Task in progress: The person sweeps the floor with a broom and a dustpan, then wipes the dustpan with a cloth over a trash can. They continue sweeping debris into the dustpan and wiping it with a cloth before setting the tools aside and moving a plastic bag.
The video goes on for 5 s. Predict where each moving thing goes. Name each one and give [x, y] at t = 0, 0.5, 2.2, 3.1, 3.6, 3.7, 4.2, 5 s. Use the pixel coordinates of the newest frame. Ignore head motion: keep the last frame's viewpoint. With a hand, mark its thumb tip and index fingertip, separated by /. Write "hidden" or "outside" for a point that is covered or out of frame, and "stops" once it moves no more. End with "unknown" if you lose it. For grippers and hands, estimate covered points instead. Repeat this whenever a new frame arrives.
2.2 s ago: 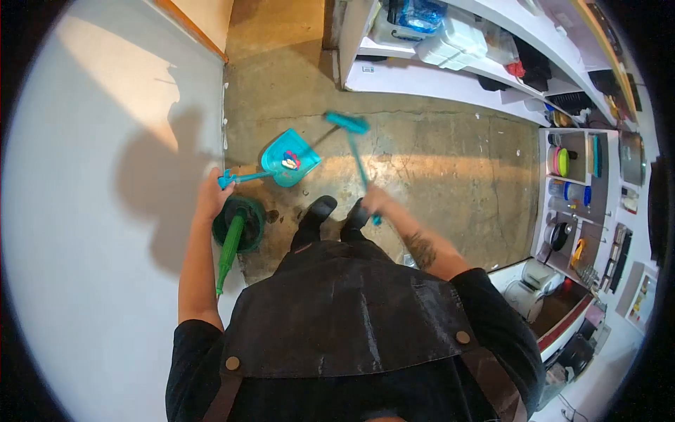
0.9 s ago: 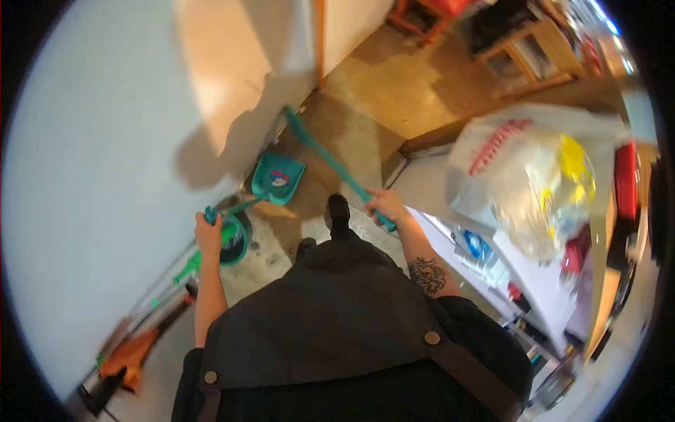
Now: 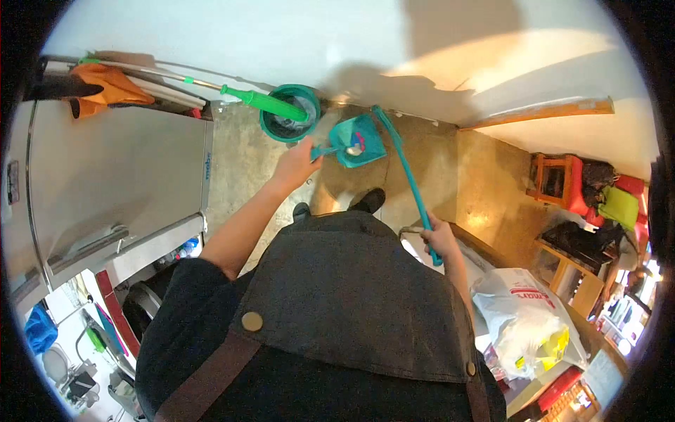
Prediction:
teal broom: [406, 169] [326, 166] [200, 160] [177, 214] [180, 298] [172, 298] [172, 301] [200, 309]
teal long-handled dustpan: [354, 143] [278, 183] [220, 202] [224, 242] [223, 254] [224, 257] stops
black trash can with gray rim: [153, 301] [153, 301] [153, 301] [153, 301] [153, 301] [153, 301] [153, 301] [162, 328]
left hand: [321, 156]/[311, 146] [222, 218]/[213, 216] [153, 241]/[147, 246] [169, 313]/[168, 317] [176, 324]/[177, 323] [177, 328]/[178, 325] [167, 338]/[173, 330] [178, 332]/[178, 326]
right hand: [424, 230]/[425, 210] [335, 204]/[340, 191] [219, 176]/[219, 171] [194, 230]/[198, 224] [188, 301]/[187, 292] [182, 302]/[183, 295] [169, 299]/[174, 299] [193, 315]/[197, 314]

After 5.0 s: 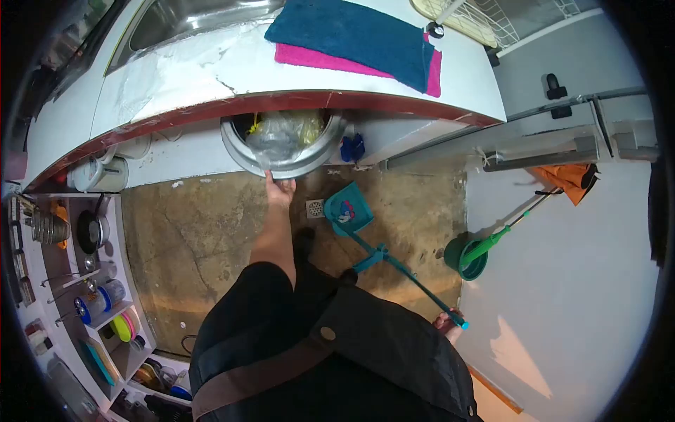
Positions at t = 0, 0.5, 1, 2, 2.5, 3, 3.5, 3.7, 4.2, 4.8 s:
teal broom: [407, 273] [444, 279] [430, 294] [426, 301] [444, 301] [467, 300] [485, 288] [492, 282] [509, 268] [503, 296]
teal long-handled dustpan: [347, 211] [347, 211] [352, 214] [306, 294] [303, 211] [303, 145] [307, 142] [249, 135] [256, 130] [318, 132]
black trash can with gray rim: [283, 140] [323, 213] stops
left hand: [265, 168]/[277, 166] [273, 196]/[275, 198] [375, 244]/[375, 233] unknown
right hand: [464, 311]/[453, 308] [468, 303]/[458, 301] [462, 322]/[453, 309] [440, 297]/[438, 294] unknown

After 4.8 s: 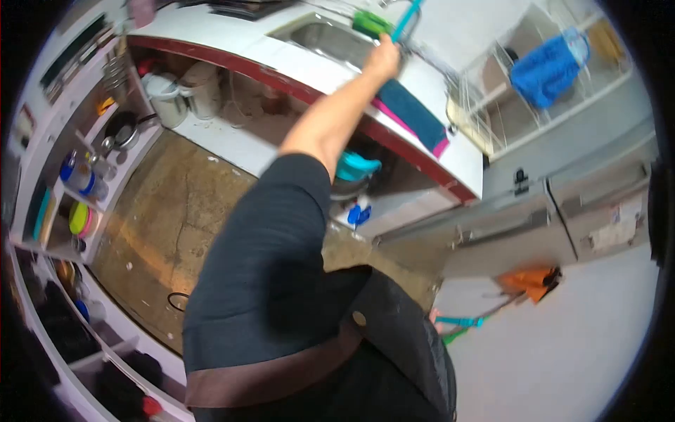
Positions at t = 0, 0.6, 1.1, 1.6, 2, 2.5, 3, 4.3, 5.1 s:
teal broom: [456, 321] [466, 316] [450, 240] [462, 239] [443, 214] [414, 217] [407, 222] [423, 225] [419, 232]
teal long-handled dustpan: [355, 165] [329, 144] [325, 154] [331, 148] [329, 152] [325, 145] [322, 146] [320, 150] [319, 151]
left hand: [397, 44]/[384, 41] [373, 62]/[365, 61] [339, 63]/[332, 67] [333, 68]/[327, 73] [337, 70]/[329, 74] [327, 68]/[321, 71] stops
right hand: [435, 305]/[430, 310] [532, 323]/[519, 326] [558, 312]/[545, 319] [564, 308]/[543, 310] [498, 280]/[485, 272] [416, 265]/[417, 255] [415, 282]/[412, 274] [421, 271]/[422, 262] [434, 286]/[432, 287]

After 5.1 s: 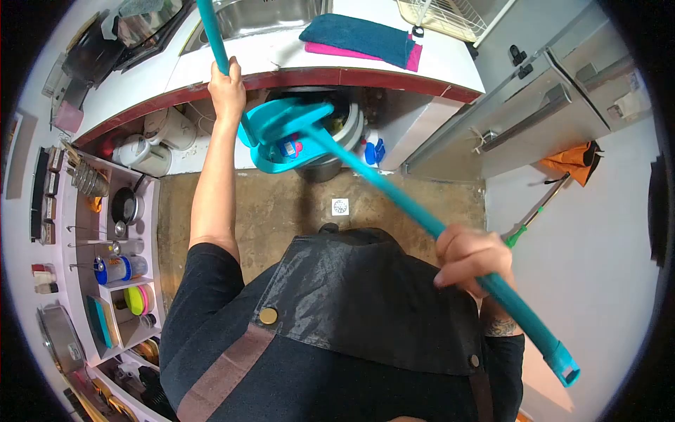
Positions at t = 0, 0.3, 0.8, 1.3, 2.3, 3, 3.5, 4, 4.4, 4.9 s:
teal broom: [406, 204] [415, 182] [427, 183] [434, 157] [360, 92] [306, 35] [332, 38] [365, 89] [320, 113] [318, 117]
teal long-handled dustpan: [280, 138] [284, 133] [279, 128] [283, 125] [270, 130] [271, 131] [259, 134] [249, 127] [259, 122] [256, 123]
left hand: [236, 58]/[233, 64] [232, 64]/[231, 67] [232, 65]/[232, 70] [235, 64]/[232, 68] [229, 82]/[230, 87] [230, 88]/[233, 104] [216, 97]/[218, 112] [211, 92]/[213, 106] [225, 81]/[226, 94] [226, 77]/[228, 83]
right hand: [445, 266]/[443, 269] [442, 239]/[442, 237] [494, 252]/[495, 260] [487, 223]/[483, 220] [405, 71]/[403, 88] outside outside [442, 63]/[430, 67] [344, 124]/[351, 131] [335, 130]/[345, 135]

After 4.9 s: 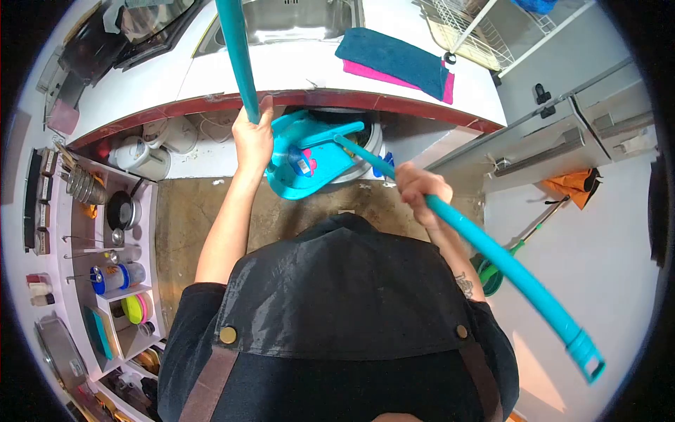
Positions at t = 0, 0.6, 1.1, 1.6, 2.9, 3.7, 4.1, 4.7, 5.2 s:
teal broom: [392, 173] [414, 164] [406, 174] [408, 187] [401, 177] [408, 176] [426, 170] [447, 179] [498, 204]
teal long-handled dustpan: [302, 156] [297, 157] [294, 154] [289, 153] [285, 153] [282, 155] [264, 158] [254, 166] [283, 166]
left hand: [269, 99]/[269, 104] [263, 97]/[264, 100] [254, 101]/[252, 119] [250, 102]/[248, 119] [243, 101]/[242, 116] [243, 98]/[242, 111] [211, 100]/[210, 116] [190, 110]/[192, 125] [164, 121]/[169, 142]
right hand: [413, 193]/[417, 195] [430, 178]/[427, 183] [445, 200]/[442, 204] [449, 212]/[456, 214] [453, 195]/[450, 197] [453, 206]/[458, 204] [469, 198]/[467, 202] [469, 184]/[471, 194] [559, 190]/[552, 185]

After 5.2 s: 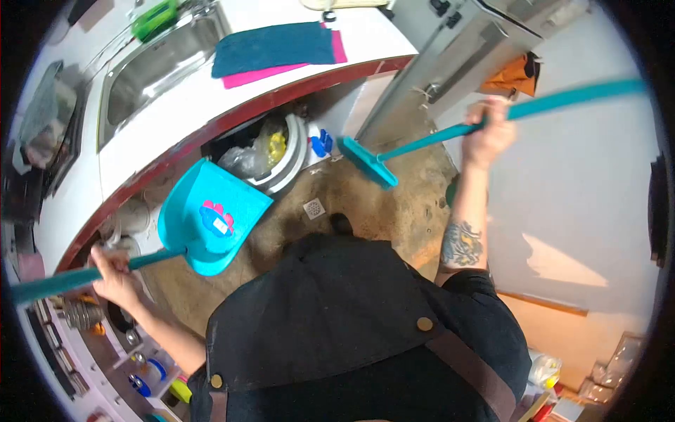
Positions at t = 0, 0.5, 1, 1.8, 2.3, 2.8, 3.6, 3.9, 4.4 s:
teal broom: [441, 136] [395, 166] [368, 134] [358, 123] stops
teal long-handled dustpan: [209, 218] [314, 173] [368, 157] [357, 165] [356, 171] [354, 176] [431, 226] [385, 204] [443, 223]
white plastic bag with yellow contents: [543, 369] [543, 369] [543, 369] [543, 369] [543, 369] [543, 369] [530, 366] [533, 367] [539, 367]
left hand: [95, 244]/[109, 257] [180, 217]/[199, 238] [286, 165]/[294, 193] [249, 131]/[248, 126] unknown
right hand: [496, 100]/[486, 97] [407, 123]/[412, 127] [384, 104]/[391, 109] [407, 160]/[408, 158] unknown

